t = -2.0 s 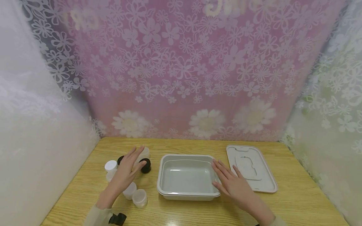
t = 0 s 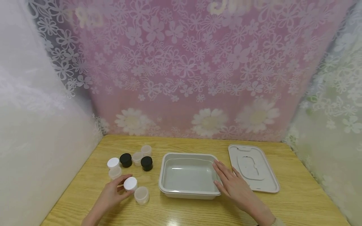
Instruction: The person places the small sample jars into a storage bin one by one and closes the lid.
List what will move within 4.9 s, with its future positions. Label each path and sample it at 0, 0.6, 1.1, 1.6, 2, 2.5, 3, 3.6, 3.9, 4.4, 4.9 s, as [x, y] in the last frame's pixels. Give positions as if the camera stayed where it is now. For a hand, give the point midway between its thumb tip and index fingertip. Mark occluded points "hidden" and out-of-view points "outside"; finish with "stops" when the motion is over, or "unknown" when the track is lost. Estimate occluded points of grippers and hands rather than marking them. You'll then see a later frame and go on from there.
small white jar: [131, 185] [139, 167] [164, 161] [188, 164] [197, 169] [205, 179] [208, 182] [208, 185] stops
left hand: [138, 182] [147, 165] [171, 160] [194, 163] [203, 168] [211, 180] [215, 183] [214, 171] [203, 161] [171, 150] [145, 161]

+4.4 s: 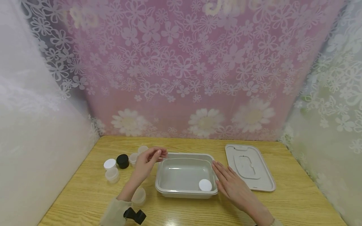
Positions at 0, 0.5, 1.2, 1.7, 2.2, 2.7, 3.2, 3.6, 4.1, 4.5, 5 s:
small translucent jar: [139, 196] [139, 196] [139, 196] [139, 189] [143, 177] [153, 165] [167, 162] [180, 167] [189, 177] [192, 182] [192, 185]
left hand: [168, 151] [142, 162] [144, 191] [146, 186] [150, 174] [159, 163] [173, 161] [187, 166] [195, 177] [198, 182] [199, 178]

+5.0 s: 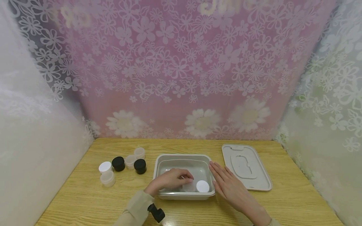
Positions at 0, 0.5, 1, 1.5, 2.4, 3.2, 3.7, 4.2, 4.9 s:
small translucent jar: [107, 179] [107, 179] [107, 179] [107, 179] [107, 179] [109, 179] [114, 169] [129, 160] [154, 159]
left hand: [197, 179] [190, 162] [172, 152] [138, 150] [106, 168] [116, 176] [122, 166] [135, 158] [160, 158]

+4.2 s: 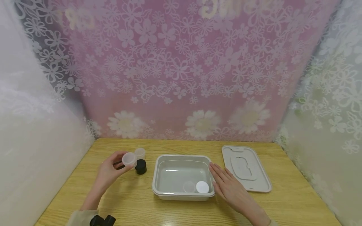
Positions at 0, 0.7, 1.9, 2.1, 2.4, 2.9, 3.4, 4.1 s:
small translucent jar: [130, 160] [154, 159] [177, 181] [177, 183] [177, 185] stops
left hand: [136, 158] [160, 158] [181, 181] [181, 184] [185, 185] [185, 170] [170, 153] [127, 149]

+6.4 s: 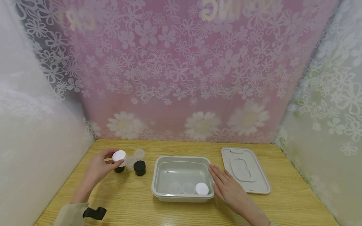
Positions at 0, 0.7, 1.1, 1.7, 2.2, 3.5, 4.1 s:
small white jar: [119, 158] [149, 157] [161, 166] [164, 178] [163, 184] stops
left hand: [126, 155] [155, 156] [167, 165] [169, 178] [168, 183] [174, 164] [153, 147]

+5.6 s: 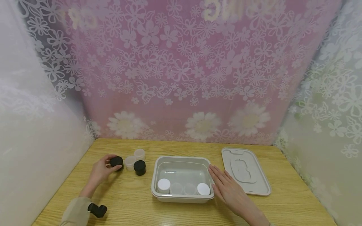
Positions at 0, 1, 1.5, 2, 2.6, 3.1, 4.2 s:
small black jar: [117, 163] [134, 151] [158, 152] [178, 159] [195, 168] [198, 174] [201, 177]
left hand: [123, 160] [141, 149] [165, 150] [185, 157] [201, 167] [205, 172] [198, 156]

